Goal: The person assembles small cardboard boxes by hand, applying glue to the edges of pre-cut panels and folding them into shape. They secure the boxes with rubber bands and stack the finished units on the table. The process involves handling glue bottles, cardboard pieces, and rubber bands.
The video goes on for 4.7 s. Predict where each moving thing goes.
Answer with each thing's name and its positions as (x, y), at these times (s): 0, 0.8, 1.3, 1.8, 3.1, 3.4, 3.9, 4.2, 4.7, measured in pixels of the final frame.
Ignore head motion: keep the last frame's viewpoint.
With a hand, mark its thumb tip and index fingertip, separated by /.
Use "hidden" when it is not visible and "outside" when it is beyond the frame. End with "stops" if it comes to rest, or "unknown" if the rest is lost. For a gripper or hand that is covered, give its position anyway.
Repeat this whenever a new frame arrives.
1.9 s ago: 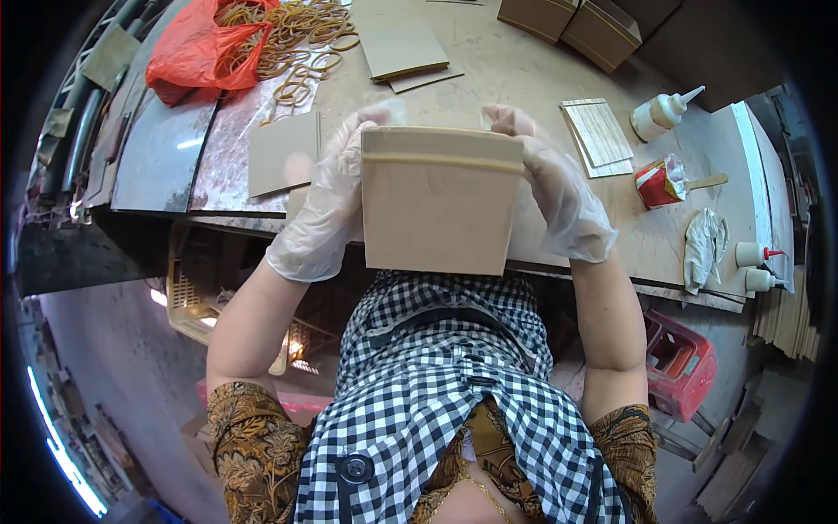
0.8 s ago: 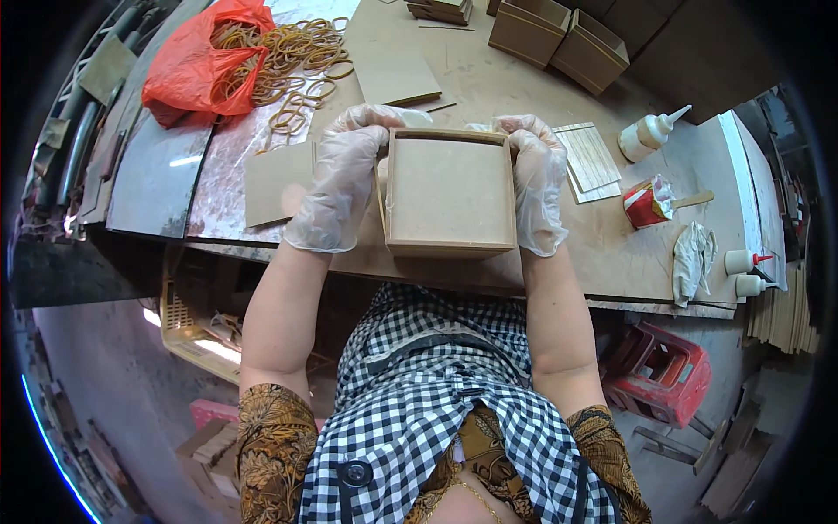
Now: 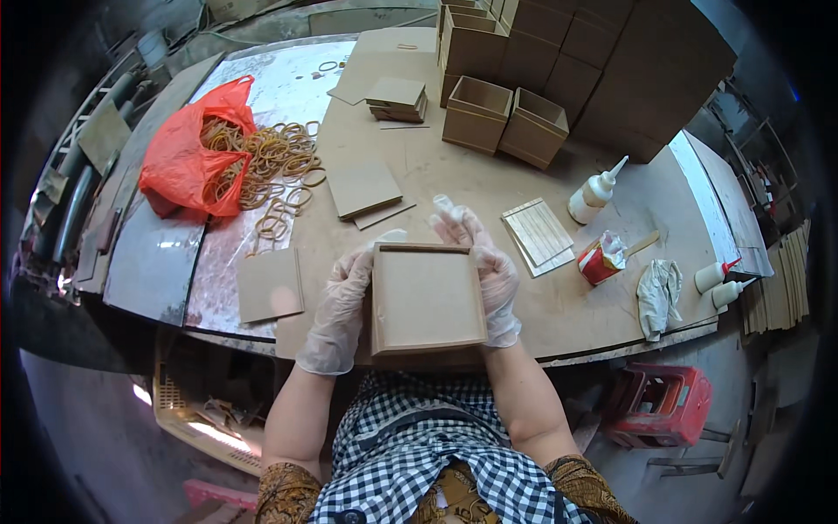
small open cardboard box: (427, 299) (419, 302) (417, 301) (414, 301) (426, 293) (429, 288) (437, 309) (436, 291) (412, 310)
yellow rubber band: hidden hidden hidden hidden hidden hidden (427, 254) (370, 312) hidden
left hand: (369, 249)/(384, 238) (363, 224)/(383, 202) (336, 214)/(379, 198) (341, 242)/(389, 236) (421, 200)/(444, 193) (353, 204)/(389, 180) (356, 271)/(375, 224) (359, 262)/(374, 293) (314, 262)/(314, 255)
right hand: (479, 249)/(458, 214) (468, 248)/(442, 203) (517, 216)/(466, 193) (491, 299)/(470, 249) (469, 239)/(464, 204) (532, 273)/(522, 221) (482, 292)/(471, 272) (476, 308)/(457, 323) (506, 302)/(494, 302)

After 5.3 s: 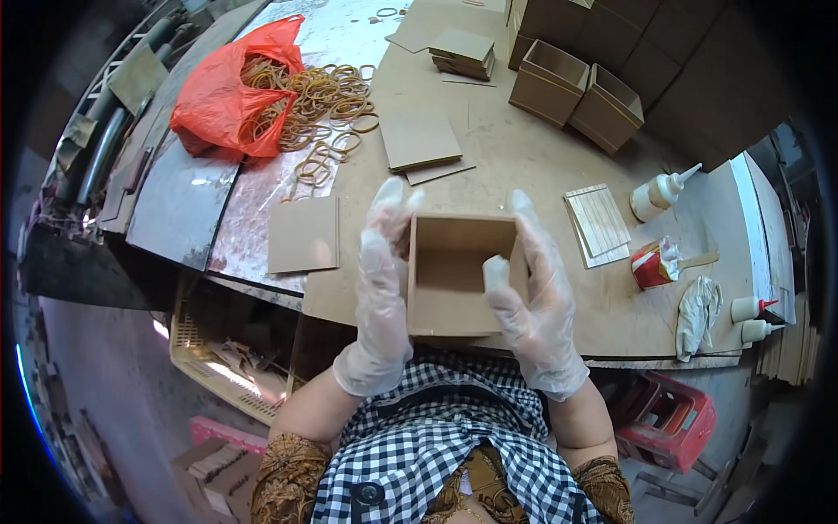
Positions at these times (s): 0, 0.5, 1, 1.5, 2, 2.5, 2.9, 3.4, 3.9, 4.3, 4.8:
small open cardboard box: (461, 275) (455, 247) (451, 253) (454, 250) (470, 249) (477, 259) (470, 256) (472, 250) stops
yellow rubber band: hidden hidden hidden hidden hidden hidden hidden (312, 171) (340, 209) (379, 259) (465, 363)
left hand: (363, 235)/(398, 193) (446, 194)/(432, 150) (439, 206)/(444, 184) (438, 195)/(450, 171) (443, 210)/(455, 161) (450, 229)/(465, 180) (446, 220)/(453, 180) (319, 171)/(314, 165) (290, 142)/(288, 141) (398, 329)/(401, 319) (443, 369)/(442, 288)
right hand: (484, 277)/(521, 212) (463, 231)/(495, 172) (468, 241)/(486, 183) (465, 229)/(487, 175) (602, 192)/(579, 162) (504, 222)/(505, 182) (521, 259)/(510, 223) (528, 319)/(514, 301) (603, 293)/(583, 237) (540, 342)/(537, 295) (493, 345)/(509, 356)

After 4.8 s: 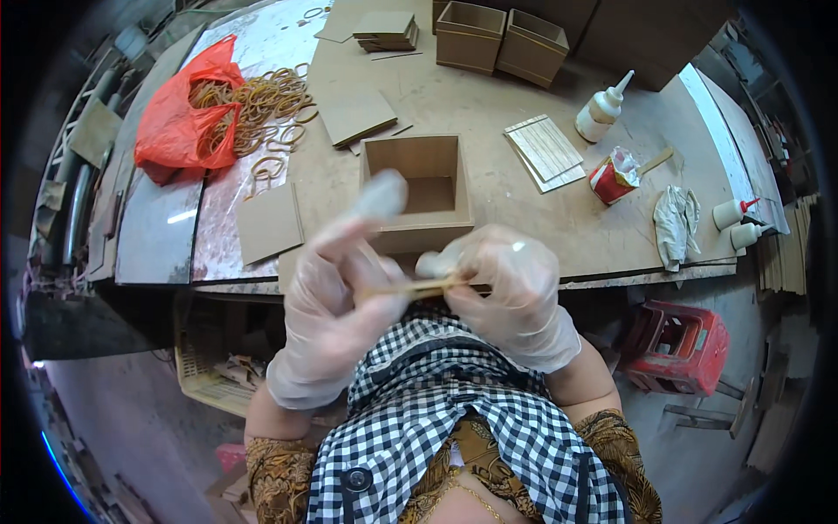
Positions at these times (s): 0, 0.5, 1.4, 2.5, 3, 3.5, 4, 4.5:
small open cardboard box: (416, 191) (416, 191) (420, 195) (443, 209) stops
yellow rubber band: (419, 287) (411, 222) (416, 153) hidden hidden hidden hidden hidden
left hand: (398, 297)/(372, 212) (298, 226)/(245, 152) (360, 167)/(349, 108) (382, 188)/(349, 140) (408, 298)/(378, 158) (408, 301)/(383, 155) (395, 322)/(365, 153) (411, 296)/(371, 169)
right hand: (449, 270)/(462, 273) (515, 200)/(534, 157) (465, 147)/(461, 118) (529, 139)/(476, 121) (515, 291)/(479, 155) (506, 297)/(474, 148) (527, 292)/(495, 150) (506, 277)/(492, 140)

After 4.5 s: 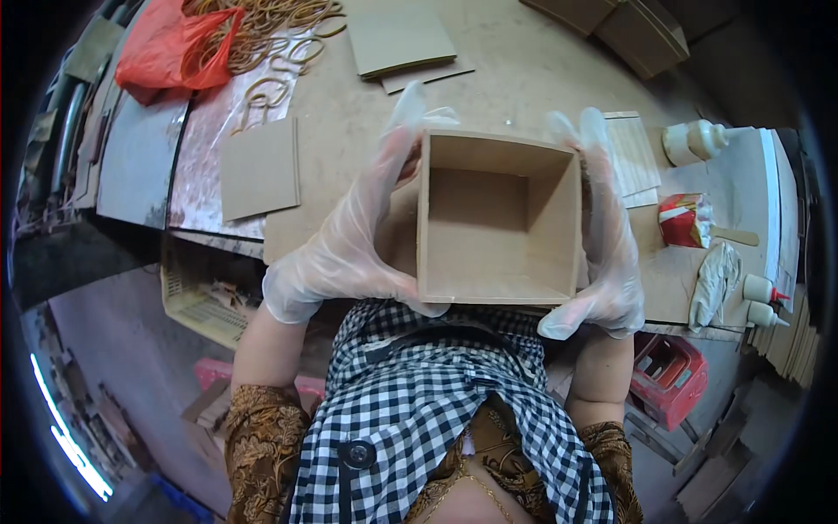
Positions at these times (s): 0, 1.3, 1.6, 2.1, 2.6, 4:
small open cardboard box: (499, 219) (498, 220) (505, 226) (589, 109) (593, 12) (526, 68)
yellow rubber band: hidden hidden hidden (569, 150) (577, 24) (565, 92)
left hand: (427, 317)/(404, 126) (423, 329)/(405, 111) (347, 326)/(306, 119) unknown
right hand: (553, 346)/(585, 136) (546, 343)/(572, 139) (502, 335)/(601, 269) (626, 182)/(639, 142) (621, 51)/(640, 52) (551, 250)/(586, 223)

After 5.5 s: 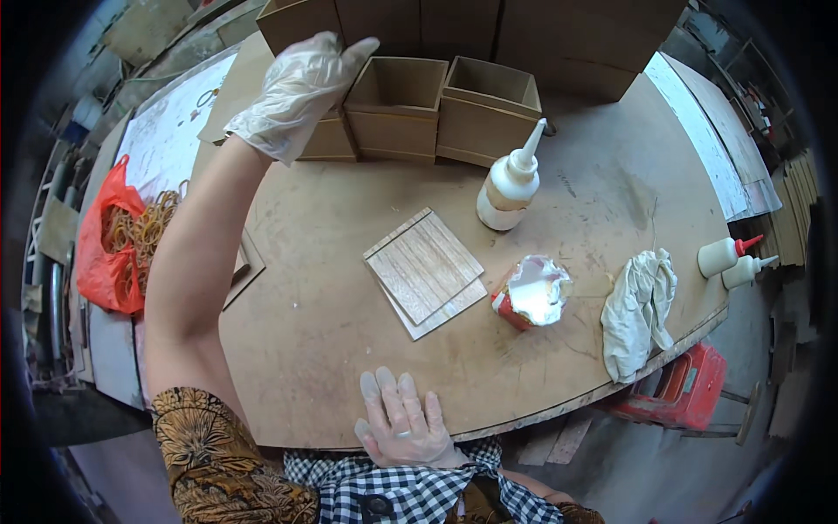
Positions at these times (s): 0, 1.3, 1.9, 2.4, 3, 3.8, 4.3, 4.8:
small open cardboard box: (321, 128) (331, 112) (329, 108) (338, 114) (325, 127) (327, 124) (329, 124) (252, 91)
small open cardboard box: (395, 109) (395, 109) (410, 119) (423, 128) (416, 137) (418, 135) (417, 128) (361, 104)
small open cardboard box: (488, 111) (488, 111) (505, 125) (511, 139) (506, 135) (502, 122) (496, 104) (453, 62)
left hand: (370, 47)/(330, 56) (366, 142)/(376, 125) (353, 148)/(366, 120) (359, 154)/(366, 132) (348, 171)/(357, 135) (340, 170)/(372, 128) (381, 136)/(350, 143) (290, 99)/(272, 116)
right hand: (362, 423)/(374, 384) (378, 396)/(380, 365) (456, 99)/(482, 120) (458, 113)/(468, 129) (459, 117)/(472, 119) (454, 124)/(470, 103) (447, 117)/(473, 134) (377, 107)/(395, 119)

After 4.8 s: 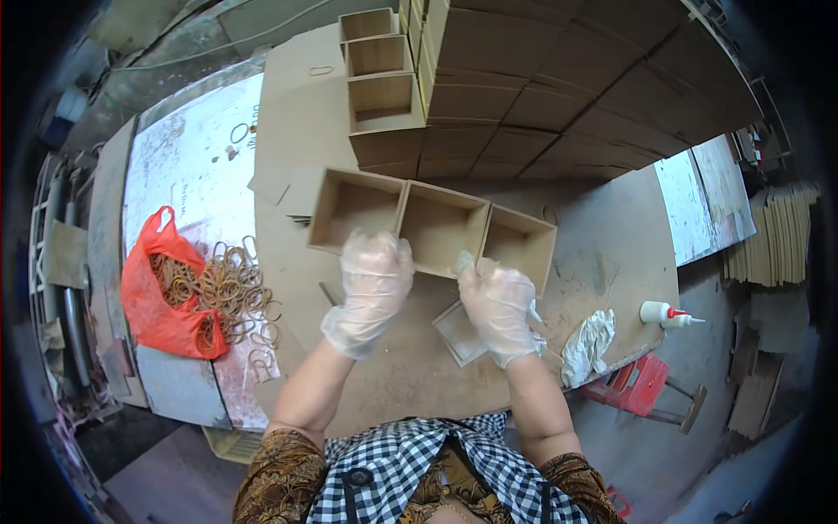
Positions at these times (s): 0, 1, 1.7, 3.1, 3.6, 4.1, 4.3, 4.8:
small open cardboard box: (357, 215) outside hidden outside stops
small open cardboard box: (441, 231) (372, 9) (366, 14) (385, 12) stops
small open cardboard box: (519, 250) (374, 78) (364, 68) (393, 68) stops
left hand: (401, 241)/(392, 256) outside (352, 3)/(351, 5) (342, 20)/(366, 22) (354, 63)/(375, 74) (337, 52)/(369, 58) (348, 30)/(368, 41) (339, 79)/(375, 83)
right hand: (468, 266)/(476, 272) (319, 44)/(358, 69) (333, 39)/(369, 60) (483, 213)/(476, 220) (423, 291)/(427, 284) (422, 292)/(425, 280) stops

